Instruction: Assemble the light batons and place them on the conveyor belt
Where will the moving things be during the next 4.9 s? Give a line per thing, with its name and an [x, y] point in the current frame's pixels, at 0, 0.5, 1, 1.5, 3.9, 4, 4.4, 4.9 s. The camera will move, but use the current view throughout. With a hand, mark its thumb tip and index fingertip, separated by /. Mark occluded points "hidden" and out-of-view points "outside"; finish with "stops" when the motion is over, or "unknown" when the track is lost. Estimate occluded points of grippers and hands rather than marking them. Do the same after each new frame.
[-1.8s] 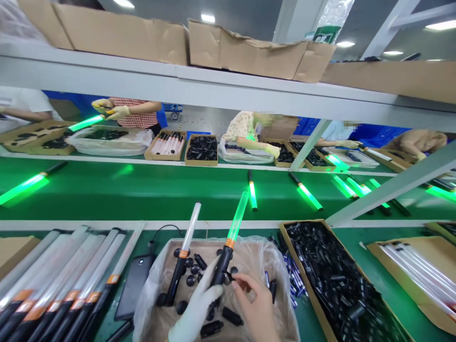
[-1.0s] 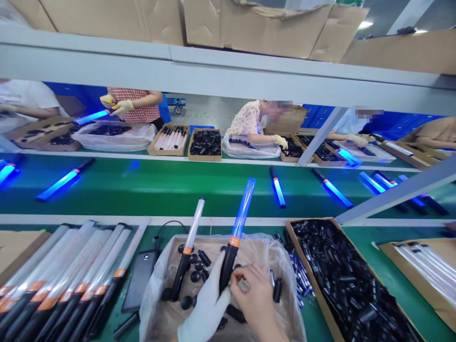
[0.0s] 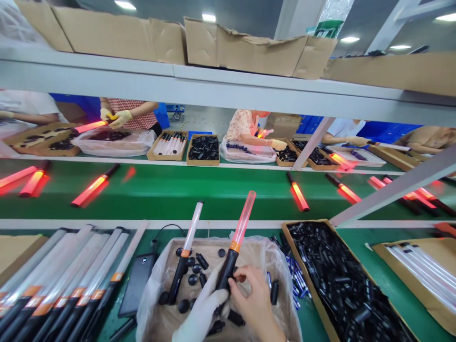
light baton with black handle: [234, 249] [233, 249] [243, 253] [220, 243] [213, 255] [202, 260] [198, 255] [198, 258]
black battery cover: hidden hidden hidden [235, 281] [234, 289] [203, 309] [183, 322] [195, 304]
left hand: [225, 289]/[226, 261] [219, 279]/[225, 266] [227, 287]/[230, 279] [210, 281]/[213, 269] [202, 286]/[210, 270] [186, 292]/[204, 275] [180, 305]/[192, 283] [181, 293]/[196, 268]
right hand: [233, 280]/[235, 282] [233, 284]/[231, 284] [242, 288]/[239, 296] [250, 277]/[246, 281] [237, 288]/[239, 266] [210, 308]/[211, 287] [191, 329]/[185, 311] [196, 314]/[208, 276]

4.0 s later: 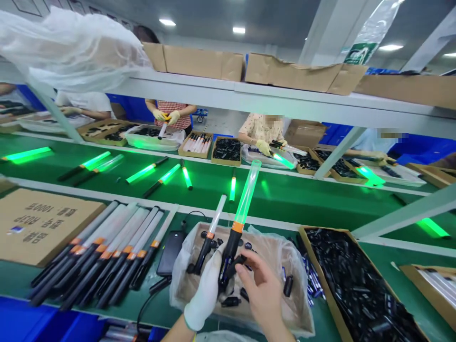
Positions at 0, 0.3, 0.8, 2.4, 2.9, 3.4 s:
light baton with black handle: [237, 228] [232, 227] [233, 228] [213, 165] stops
black battery cover: [234, 266] [221, 269] [225, 264] hidden hidden hidden
left hand: [222, 252]/[232, 247] [212, 265]/[219, 254] [216, 254]/[223, 242] [210, 187]/[206, 184] [198, 216]/[198, 211] [199, 260]/[202, 242]
right hand: [240, 265]/[240, 253] [226, 276]/[223, 262] [227, 271]/[238, 245] unknown

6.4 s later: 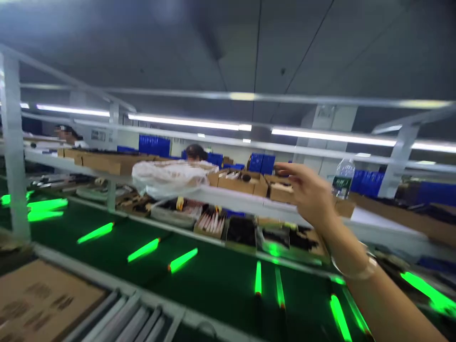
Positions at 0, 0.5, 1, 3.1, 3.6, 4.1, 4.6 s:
right hand: [295, 187]/[277, 172] outside outside outside outside outside outside

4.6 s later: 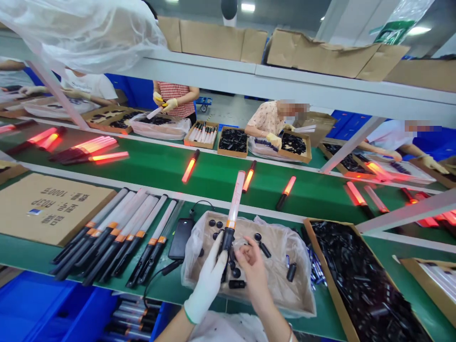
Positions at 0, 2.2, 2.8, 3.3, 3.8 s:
light baton with black handle: hidden [234, 226] [225, 221] [219, 216] [235, 215]
right hand: [240, 250]/[243, 238] [231, 265]/[226, 255] [276, 252]/[273, 252] [302, 283]/[297, 281] [268, 287]/[260, 277]

